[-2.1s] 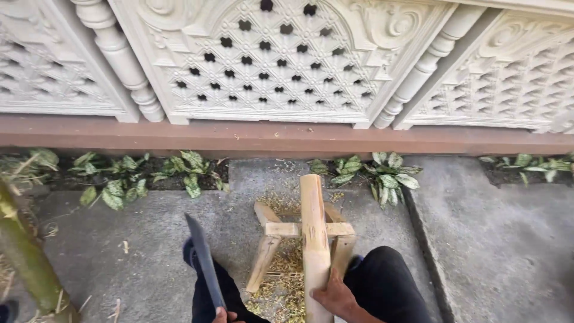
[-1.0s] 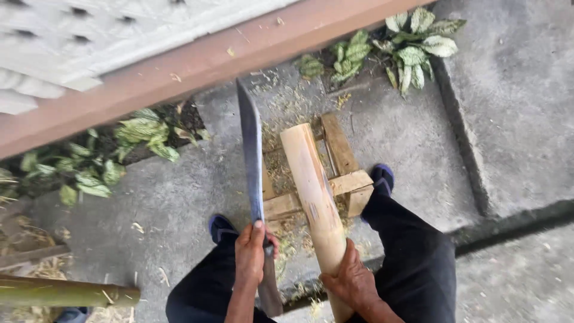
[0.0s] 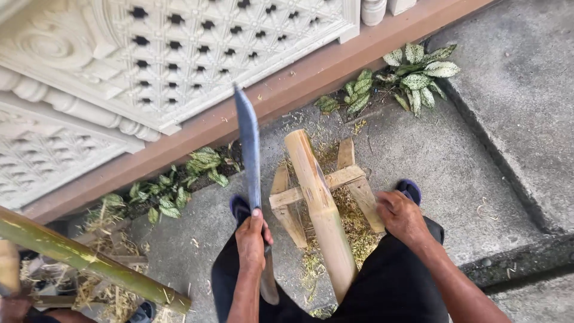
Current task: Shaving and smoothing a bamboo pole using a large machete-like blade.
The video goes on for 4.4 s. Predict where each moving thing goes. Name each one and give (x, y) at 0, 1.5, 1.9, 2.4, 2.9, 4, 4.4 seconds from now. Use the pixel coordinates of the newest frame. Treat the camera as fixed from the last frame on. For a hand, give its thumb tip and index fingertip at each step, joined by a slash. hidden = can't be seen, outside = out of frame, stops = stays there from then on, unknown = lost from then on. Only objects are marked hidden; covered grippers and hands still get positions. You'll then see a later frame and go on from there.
machete with wooden handle: (256, 201) (304, 198) (304, 210) (301, 199) (306, 227) (297, 204) (292, 208)
left hand: (255, 211)/(265, 227) (300, 198)/(290, 207) (303, 212)/(292, 222) (302, 200)/(291, 208) (308, 225)/(296, 234) (296, 216)/(287, 225) (293, 215)/(286, 225)
right hand: (378, 206)/(378, 194) (346, 181)/(351, 168) (349, 195)/(354, 178) (349, 189)/(356, 173) (360, 216)/(368, 200) (341, 185)/(351, 171) (335, 182)/(338, 169)

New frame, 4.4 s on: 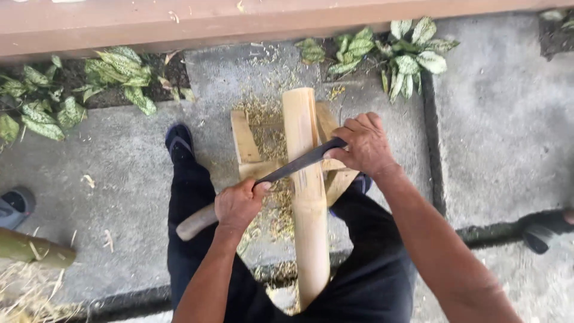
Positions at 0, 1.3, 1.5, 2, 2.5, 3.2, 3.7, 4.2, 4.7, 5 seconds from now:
machete with wooden handle: (272, 178) (276, 206) (273, 171) (277, 213) (195, 253) (189, 266) (203, 236) (206, 217) (188, 220) (198, 214)
pale shaved bamboo pole: (309, 196) (309, 196) (309, 196) (309, 196) (309, 196) (309, 196) (309, 196) (295, 163) (306, 184) (300, 185)
left hand: (270, 186)/(257, 194) (276, 204)/(257, 208) (270, 173)/(256, 181) (274, 217)/(257, 224) (194, 261)/(197, 280) (191, 271)/(194, 281) (206, 245)/(205, 265) (206, 231)/(204, 247) (190, 236)/(193, 251) (200, 227)/(200, 244)
right hand: (331, 160)/(337, 145) (338, 196)/(348, 177) (336, 150)/(340, 138) (339, 198)/(350, 168) (290, 174)/(303, 135) (274, 78)/(305, 60) (300, 163)/(325, 142) (319, 186)/(316, 174) (308, 226)/(310, 199) (290, 223)/(321, 197)

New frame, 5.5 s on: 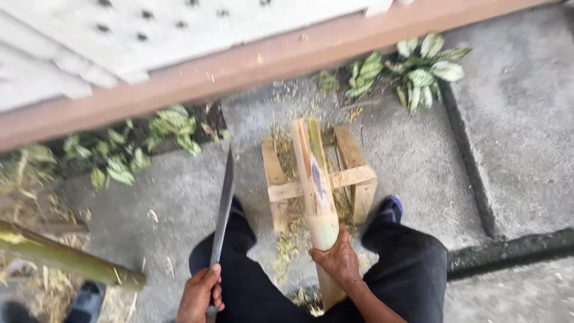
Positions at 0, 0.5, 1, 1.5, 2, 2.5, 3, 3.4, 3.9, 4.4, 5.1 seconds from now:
machete with wooden handle: (216, 253) (213, 250) (221, 252) (223, 245) (221, 199) (259, 137) (261, 138) (262, 138) (273, 181) (274, 206) (261, 136)
left hand: (216, 265)/(217, 283) (215, 263)/(213, 280) (223, 259)/(219, 275) (225, 254)/(221, 270) (225, 213)/(227, 229) (258, 139)/(249, 149) (259, 139)/(248, 145) (262, 140)/(250, 146) (275, 184)/(260, 188) (272, 212)/(263, 214) (262, 135)/(250, 143)
right hand: (311, 254)/(340, 223) (434, 241)/(424, 245) (395, 280)/(410, 269) (371, 267)/(389, 243) (366, 246)/(387, 224) (318, 115)/(316, 85) (320, 121)/(330, 108) (319, 124)/(335, 109) (332, 166)/(349, 154) (333, 189)/(346, 175) (312, 121)/(331, 112)

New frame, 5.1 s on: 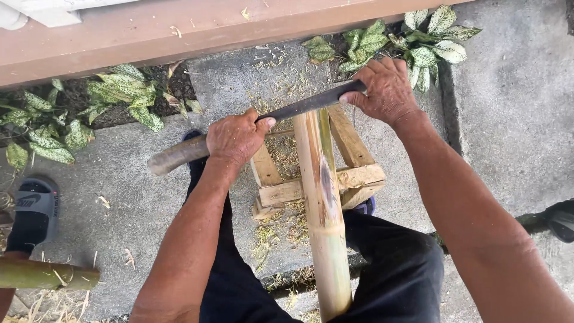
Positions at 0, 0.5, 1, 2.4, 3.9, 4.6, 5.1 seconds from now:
machete with wooden handle: (269, 118) (281, 166) (267, 128) (276, 193) (282, 173) (299, 202) (298, 194)
left hand: (272, 119)/(254, 127) (278, 169)/(260, 176) (268, 134)/(253, 140) (276, 203)/(261, 201) (284, 181)/(270, 182) (305, 211)/(286, 210) (306, 205)/(287, 204)
right hand: (339, 102)/(361, 88) (348, 151)/(367, 136) (336, 113)/(356, 100) (345, 181)/(354, 164) (348, 159)/(362, 144) (368, 191)/(383, 173) (373, 185)/(384, 168)

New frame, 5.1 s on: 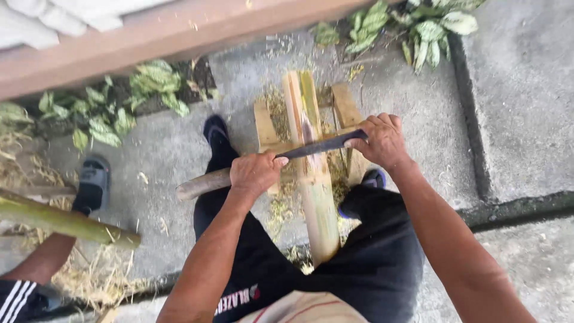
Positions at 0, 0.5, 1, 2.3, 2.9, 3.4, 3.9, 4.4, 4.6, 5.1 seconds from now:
machete with wooden handle: (283, 157) (274, 133) (277, 153) (281, 168) (274, 178) (259, 175) (258, 169) (264, 180) (262, 171) (258, 177)
left hand: (286, 163)/(274, 166) (276, 137)/(262, 143) (279, 158)/(264, 166) (279, 170)/(268, 175) (275, 174)/(263, 177) (260, 181)/(248, 186) (262, 180)/(250, 187) (263, 187)/(250, 191) (265, 172)/(252, 177) (267, 174)/(252, 178)
right hand: (349, 150)/(360, 137) (337, 125)/(351, 114) (335, 138)/(348, 128) (342, 158)/(357, 145) (333, 165)/(351, 150) (319, 164)/(333, 150) (319, 165)/(333, 150) (325, 166)/(340, 150) (325, 161)/(335, 148) (325, 169)/(335, 156)

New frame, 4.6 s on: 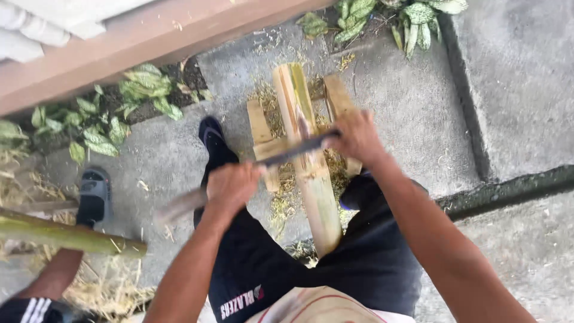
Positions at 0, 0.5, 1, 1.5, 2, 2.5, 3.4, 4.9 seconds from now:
machete with wooden handle: (258, 165) (255, 172) (259, 178) (255, 188) (255, 181) (257, 172) (257, 172) (262, 164)
left hand: (261, 167)/(248, 172) (263, 168)/(248, 173) (263, 175)/(246, 183) (258, 176)/(244, 184) (263, 182)/(255, 176) (266, 178)/(251, 184) (266, 176)/(253, 183) (259, 159)/(252, 163)
right hand: (322, 150)/(332, 136) (323, 158)/(332, 144) (324, 162)/(331, 149) (319, 165)/(330, 146) (321, 171)/(333, 155) (319, 158)/(328, 140) (324, 157)/(331, 140) (321, 145)/(328, 127)

